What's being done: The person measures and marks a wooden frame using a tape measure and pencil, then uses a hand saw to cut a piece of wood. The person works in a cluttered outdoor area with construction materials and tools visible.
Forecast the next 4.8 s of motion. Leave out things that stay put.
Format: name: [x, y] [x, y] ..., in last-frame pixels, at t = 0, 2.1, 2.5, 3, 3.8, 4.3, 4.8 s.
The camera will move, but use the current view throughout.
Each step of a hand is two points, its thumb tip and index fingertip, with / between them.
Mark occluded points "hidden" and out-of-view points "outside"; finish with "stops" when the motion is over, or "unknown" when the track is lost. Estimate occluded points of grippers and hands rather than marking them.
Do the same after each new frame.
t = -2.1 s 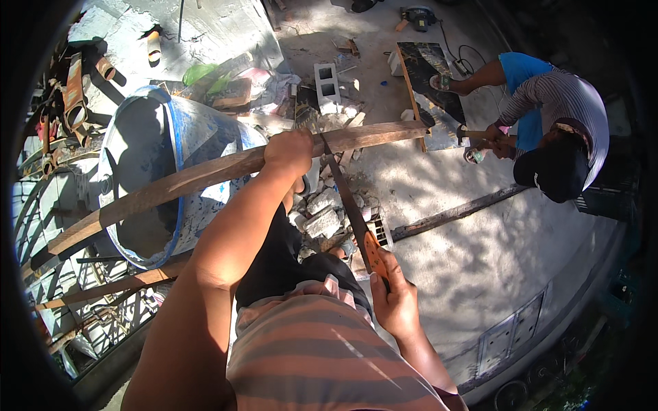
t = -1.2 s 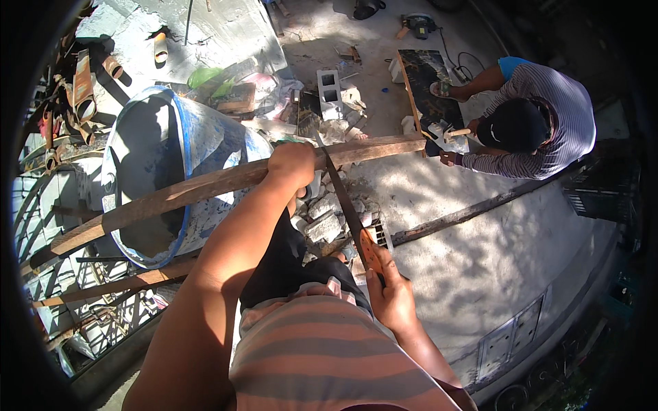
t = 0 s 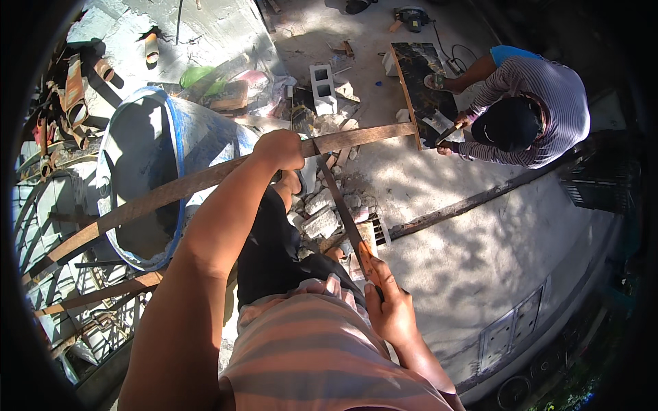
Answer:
hand saw with orange handle: [347, 218] [314, 166] [308, 143] [354, 228] [320, 171] [333, 196] [340, 214]
long wooden plank: [180, 189] [176, 208] [169, 198] [176, 192] [176, 198] [178, 196] [175, 204]
left hand: [293, 163]/[289, 159] [291, 181]/[286, 180] [290, 173]/[284, 172] [295, 166]/[291, 157] [292, 174]/[286, 164] [297, 171]/[288, 162] [300, 181]/[290, 176]
right hand: [363, 276]/[370, 245] [342, 232]/[347, 201] [325, 193]/[332, 160] [376, 293]/[386, 261] [345, 229]/[348, 199] [361, 259]/[367, 225] [366, 279]/[372, 246]

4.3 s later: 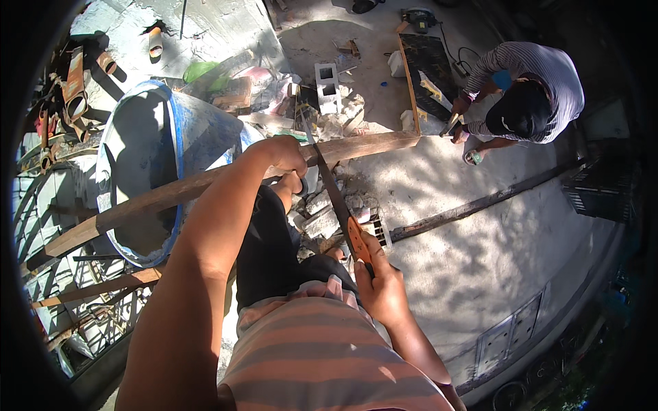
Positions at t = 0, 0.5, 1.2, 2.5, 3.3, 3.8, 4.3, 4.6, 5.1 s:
hand saw with orange handle: [336, 197] [343, 216] [323, 152] [387, 270] [402, 241] [392, 178] [365, 165] [349, 175] [339, 162]
long wooden plank: [177, 192] [174, 200] [175, 200] [152, 208] [219, 210] stops
short wooden piece: hidden hidden hidden [351, 169] [351, 169] [348, 155] [343, 176] [347, 221] [439, 229]
left hand: [300, 169]/[290, 160] [302, 180]/[292, 174] [308, 185]/[298, 178] [308, 174]/[298, 143] [376, 234]/[368, 222] [362, 164]/[342, 162] [349, 181]/[338, 180] [351, 224]/[336, 224] [451, 235]/[440, 229]
right hand: [362, 263]/[370, 228] [367, 283]/[374, 250] [341, 213]/[348, 183] [392, 315]/[402, 301] [405, 265]/[409, 255] [407, 197]/[402, 186] [374, 183]/[368, 169] [395, 223]/[382, 219] [543, 268]/[542, 262]

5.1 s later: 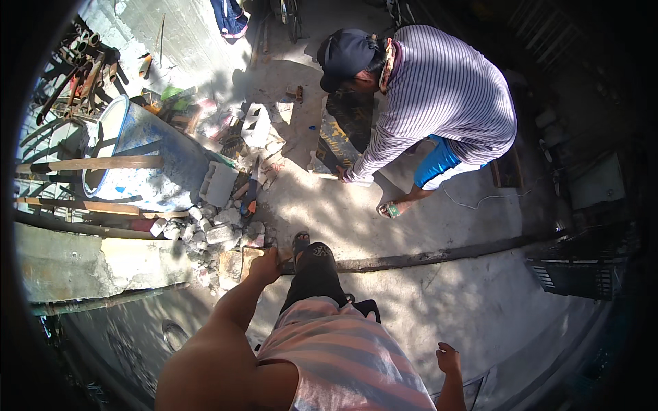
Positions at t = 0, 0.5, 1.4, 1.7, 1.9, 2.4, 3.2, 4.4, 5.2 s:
short wooden piece: [269, 254] [485, 264] [571, 206] [559, 189] [540, 192] [509, 196] stops
left hand: [283, 265]/[273, 256] [482, 268]/[483, 254] [566, 212]/[565, 203] [555, 193]/[548, 179] [527, 193]/[517, 192] [501, 189]/[497, 197] [499, 188]/[495, 194] [506, 198]/[498, 192] [503, 196]/[502, 194]
right hand: [437, 350]/[439, 342] [481, 293]/[500, 281] [574, 207]/[577, 204] [569, 192]/[568, 192] [552, 188]/[551, 188] [521, 194]/[518, 196] [518, 193]/[515, 197] [515, 190]/[514, 196] [511, 191]/[511, 187]

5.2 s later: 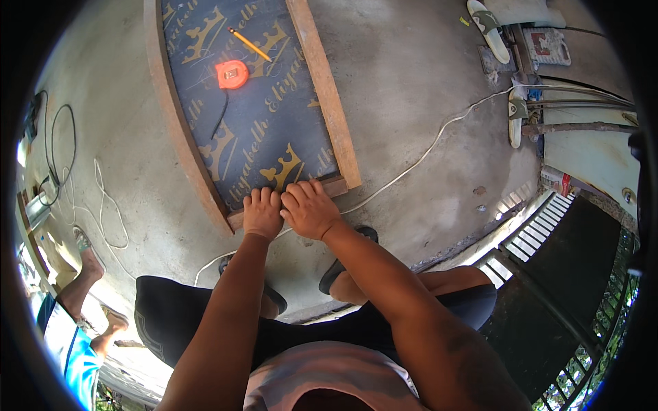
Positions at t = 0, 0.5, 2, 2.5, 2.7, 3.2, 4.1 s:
short wooden piece: [288, 202] [290, 201] [288, 201] [291, 198] [284, 201] [271, 211] [271, 211]
orange tape measure: [231, 74] [231, 74] [231, 74] [231, 74] [231, 74] [231, 74] [236, 101]
yellow pencil: [251, 45] [251, 45] [251, 45] [251, 45] [251, 45] [239, 35] [246, 70]
left hand: [277, 207]/[275, 200] [281, 203]/[279, 196] [253, 213]/[251, 207] [256, 210]/[253, 205] [261, 216]/[253, 205] [188, 302]/[193, 275] [243, 272]/[217, 241]
right hand: [283, 210]/[287, 193] [300, 197]/[299, 191] [322, 188]/[317, 184] [305, 217]/[307, 208] [292, 181]/[296, 171] [233, 56]/[248, 39] [238, 111]/[259, 92]

